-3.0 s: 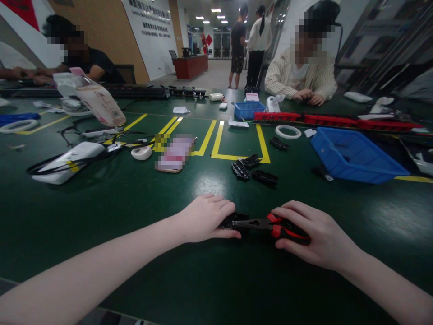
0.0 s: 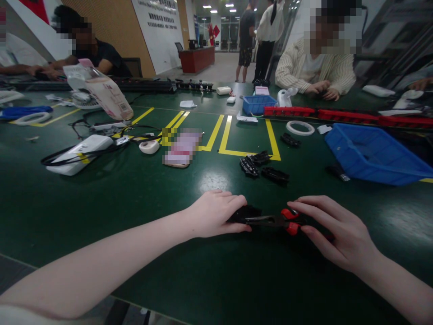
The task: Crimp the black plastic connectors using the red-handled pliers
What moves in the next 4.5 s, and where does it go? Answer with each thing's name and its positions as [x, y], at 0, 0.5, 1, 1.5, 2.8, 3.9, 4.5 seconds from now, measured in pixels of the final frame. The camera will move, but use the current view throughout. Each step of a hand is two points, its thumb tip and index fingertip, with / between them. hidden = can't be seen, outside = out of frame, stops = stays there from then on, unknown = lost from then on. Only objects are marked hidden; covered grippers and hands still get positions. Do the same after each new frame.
right hand: [304, 223]/[289, 206] [304, 224]/[288, 210] [306, 221]/[294, 198] [302, 222]/[287, 208] [310, 219]/[305, 204] [306, 222]/[297, 208] [308, 220]/[299, 208]

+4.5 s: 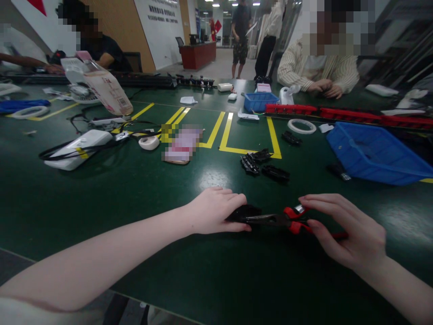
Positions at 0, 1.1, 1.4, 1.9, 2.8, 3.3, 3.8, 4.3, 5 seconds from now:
red-handled needle-nose pliers: [291, 220] [285, 214] [284, 213] [283, 214] [280, 215] [278, 216] [282, 218] [279, 221] [276, 222]
black plastic connector: [245, 214] [243, 203] [242, 205] [239, 202] [237, 208] [235, 209] [237, 214] stops
left hand: [250, 231]/[240, 211] [249, 212]/[256, 201] [251, 215]/[257, 201] [246, 212]/[257, 195] [245, 224]/[246, 204] [244, 226]/[244, 204] [248, 231]/[244, 209] [247, 235]/[235, 213] [247, 234]/[233, 214]
right hand: [309, 218]/[300, 206] [287, 225]/[285, 199] [287, 223]/[283, 200] [282, 227]/[281, 210] [280, 228]/[278, 208] [279, 227]/[277, 210] [283, 229]/[279, 211] [280, 232]/[276, 212] [277, 234]/[277, 212]

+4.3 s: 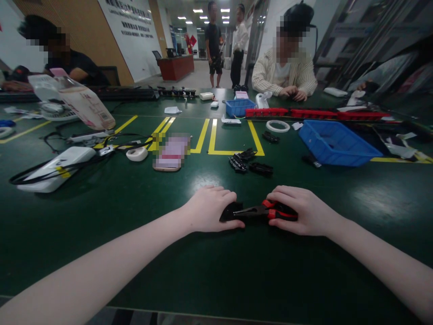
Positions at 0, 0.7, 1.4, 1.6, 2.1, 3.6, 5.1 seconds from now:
red-handled needle-nose pliers: [269, 209] [266, 211] [271, 206] [270, 208] [272, 209] [274, 206] [279, 188]
left hand: [243, 227]/[230, 209] [243, 226]/[228, 211] [244, 225]/[228, 210] [244, 225]/[229, 210] [245, 226]/[229, 209] [243, 224]/[239, 207] [243, 221]/[243, 200]
right hand: [271, 219]/[265, 203] [268, 221]/[266, 202] [273, 215]/[268, 194] [273, 218]/[268, 198] [274, 221]/[269, 202] [276, 216]/[271, 199] unknown

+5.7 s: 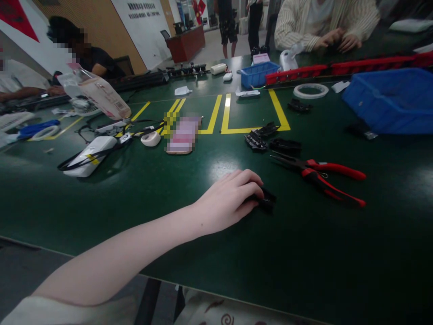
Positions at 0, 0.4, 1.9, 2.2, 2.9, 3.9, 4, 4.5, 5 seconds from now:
black plastic connector: [261, 198] [264, 198] [255, 197] [244, 199] [238, 199] [247, 213] [246, 213] [241, 213] [245, 207]

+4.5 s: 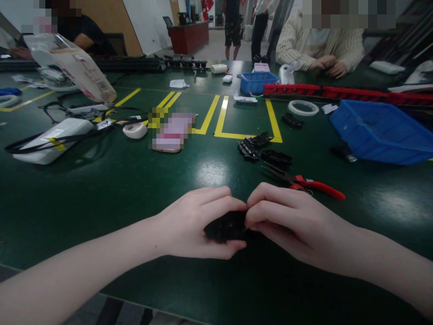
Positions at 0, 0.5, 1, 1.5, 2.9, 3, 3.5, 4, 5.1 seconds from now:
red-handled needle-nose pliers: [298, 183] [298, 183] [298, 183] [296, 184] [284, 198] [284, 198] [286, 201] stops
black plastic connector: [227, 227] [231, 219] [227, 200] [232, 193] [237, 192] [236, 192] [237, 193] [237, 192] [237, 196]
left hand: [242, 241]/[245, 214] [246, 234]/[243, 210] [231, 207]/[233, 193] [232, 197]/[240, 184] [242, 204]/[248, 185] [242, 205]/[248, 185] [244, 210]/[247, 185] [242, 203]/[241, 187] [246, 209]/[230, 194]
right hand: [256, 222]/[251, 231] [251, 224]/[244, 225] [288, 195]/[271, 187] [294, 200]/[300, 176] [287, 210]/[284, 187] [286, 211]/[284, 188] [285, 214]/[284, 192] [284, 214]/[281, 192] [283, 215]/[280, 195]

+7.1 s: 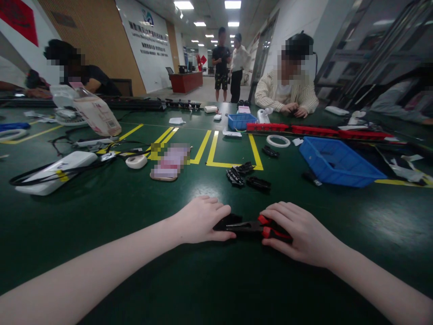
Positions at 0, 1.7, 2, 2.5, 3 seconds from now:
left hand: [233, 236]/[225, 220] [233, 304]/[245, 290] [232, 250]/[239, 206] [235, 242]/[232, 223] [235, 244]/[226, 227]
right hand: [265, 240]/[259, 219] [265, 243]/[260, 221] [266, 241]/[260, 219] [272, 243]/[264, 221] [272, 243]/[266, 225]

